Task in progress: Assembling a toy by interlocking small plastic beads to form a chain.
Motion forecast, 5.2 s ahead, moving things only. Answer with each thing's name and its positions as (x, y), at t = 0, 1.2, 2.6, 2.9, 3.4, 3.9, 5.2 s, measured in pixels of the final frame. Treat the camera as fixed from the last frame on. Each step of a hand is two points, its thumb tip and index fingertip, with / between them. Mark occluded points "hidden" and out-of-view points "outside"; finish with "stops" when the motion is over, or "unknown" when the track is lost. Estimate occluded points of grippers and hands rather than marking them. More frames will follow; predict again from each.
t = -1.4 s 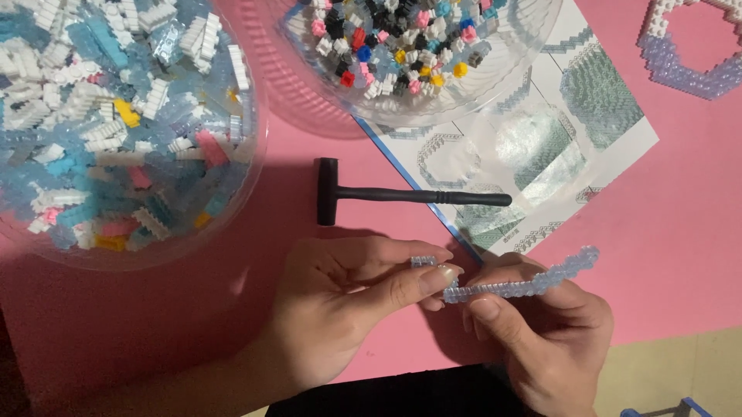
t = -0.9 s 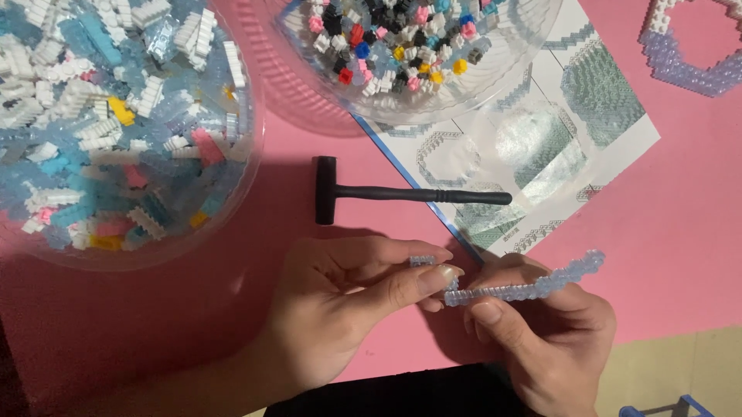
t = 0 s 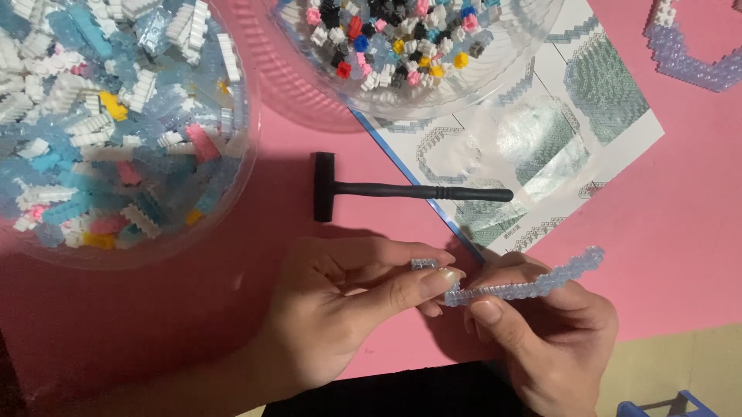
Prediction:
translucent blue bead chain: (506, 291) (498, 338) (509, 319) (511, 319) (510, 319) (511, 317) (517, 323)
left hand: (440, 281)/(448, 267) (446, 277)/(462, 264) (451, 306)/(454, 285) (451, 307)/(455, 286) (449, 304)/(455, 285) (448, 306)/(457, 288) (467, 330)/(462, 292)
right hand: (477, 299)/(475, 294) (441, 318)/(460, 304) (464, 323)/(471, 317) (466, 324)/(472, 319) (465, 325)/(471, 318) (465, 323)/(470, 317) (471, 330)/(470, 312)

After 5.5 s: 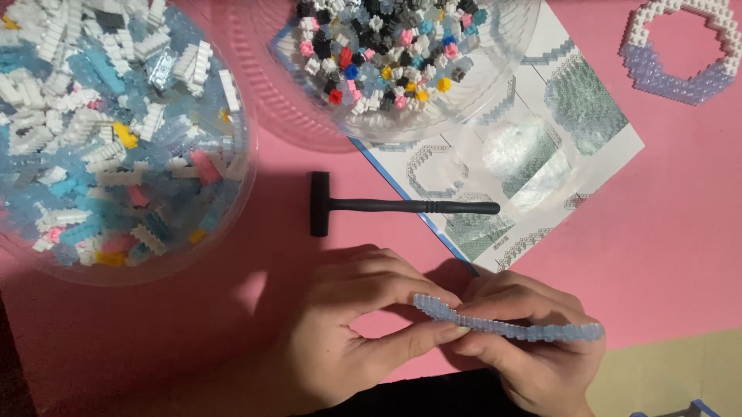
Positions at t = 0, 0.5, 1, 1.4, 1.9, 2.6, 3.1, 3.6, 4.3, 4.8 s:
translucent blue bead chain: (504, 329) (498, 314) (486, 303) (503, 299) (501, 285) (506, 278) (504, 278) (505, 277) (515, 233) (454, 264)
left hand: (464, 331)/(453, 307) (464, 315)/(445, 303) (458, 312)/(435, 316) (455, 311)/(452, 249) (454, 298)/(446, 248) (428, 264)/(440, 243) (427, 262)/(444, 238) (419, 262)/(444, 237) (429, 258)/(433, 254) (442, 285)/(439, 230)
right hand: (460, 340)/(461, 314) (468, 325)/(465, 310) (520, 300)/(511, 300) (542, 288)/(547, 314) (552, 278)/(541, 288) (562, 274)/(555, 271) (562, 274)/(554, 274) (564, 278)/(562, 276) (549, 294)/(562, 285) (468, 239)/(474, 242)

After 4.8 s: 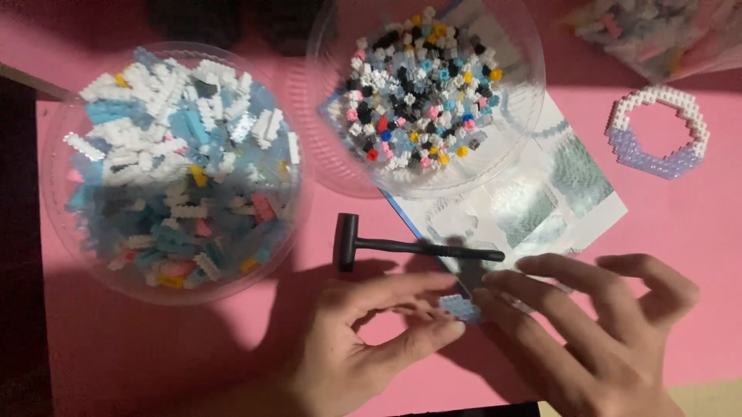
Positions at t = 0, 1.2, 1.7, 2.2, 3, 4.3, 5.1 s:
translucent blue bead chain: (464, 309) (481, 336) (487, 332) (468, 349) (462, 356) (454, 358) (449, 361)
small translucent blue bead: hidden hidden hidden (461, 295) (458, 290) (450, 302) (447, 306)
left hand: (454, 328)/(451, 279) (437, 310)/(449, 303) (438, 302)/(454, 297) (452, 310)/(471, 316) (445, 310)/(458, 319) (447, 318)/(453, 321) (447, 318)/(456, 328)
right hand: (476, 289)/(480, 291) (419, 115)/(440, 129) (617, 202)/(598, 212) (472, 293)/(455, 297) (465, 288)/(450, 291) (455, 294)/(439, 308) (454, 298)/(442, 314)

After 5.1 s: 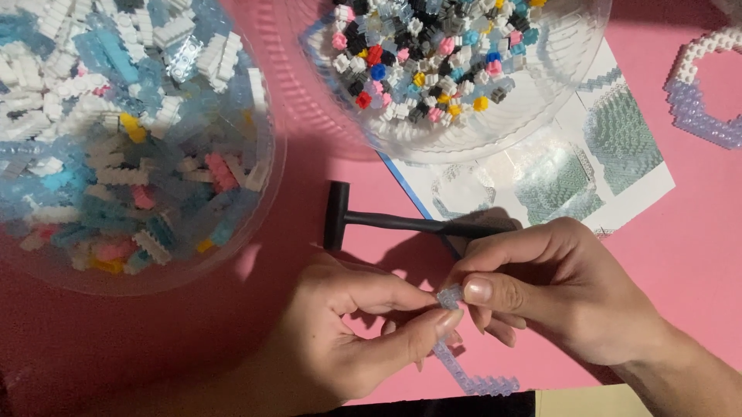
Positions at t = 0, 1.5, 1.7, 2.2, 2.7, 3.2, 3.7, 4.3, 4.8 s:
translucent blue bead chain: (454, 367) (446, 376) (446, 374) (452, 370) (466, 348) (476, 351) (453, 337) (479, 326) (485, 329)
small translucent blue bead: (453, 293) (444, 303) (443, 302) (442, 312) (456, 309) (453, 321) (461, 326) hidden hidden
left hand: (455, 314)/(464, 325) (453, 313)/(446, 350) (448, 319)/(452, 342) (452, 327)/(453, 349) (461, 332)/(452, 333) (470, 340)/(437, 349) (474, 341)/(430, 349) (451, 319)/(440, 340) (495, 406)/(436, 350)
right hand: (463, 285)/(446, 301) (455, 301)/(440, 300) (456, 302)/(441, 298) (454, 309)/(441, 310) (461, 326)/(453, 312) (459, 328)/(455, 322) (461, 341)/(457, 323) (635, 353)/(613, 254) (560, 335)/(556, 316)

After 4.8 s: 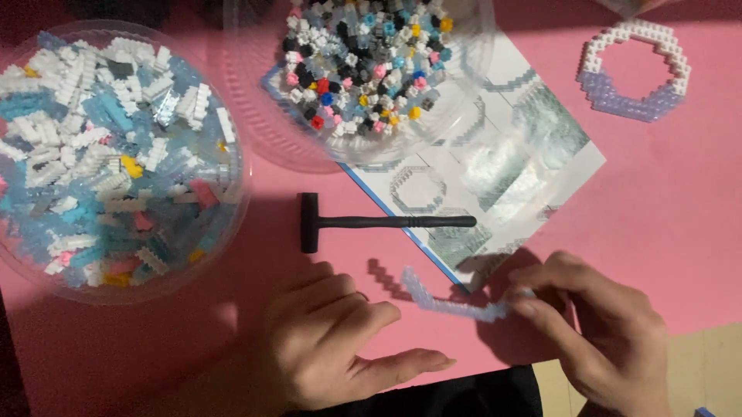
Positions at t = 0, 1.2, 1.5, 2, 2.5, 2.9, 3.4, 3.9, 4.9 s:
translucent blue bead chain: (454, 308) (450, 298) (444, 332) (440, 336) (440, 336) (440, 336) hidden hidden (438, 332)
left hand: (453, 361)/(397, 320) (443, 398)/(442, 290) (403, 368)/(430, 317) outside/(427, 312) outside/(429, 319) outside/(431, 323) (408, 376)/(443, 328) outside/(436, 320) (428, 375)/(427, 329)
right hand: (517, 303)/(512, 287) (464, 391)/(476, 289) (475, 371)/(464, 334) outside/(462, 333) outside/(427, 345) outside/(463, 337) outside/(451, 340) outside/(445, 342) (443, 349)/(455, 322)

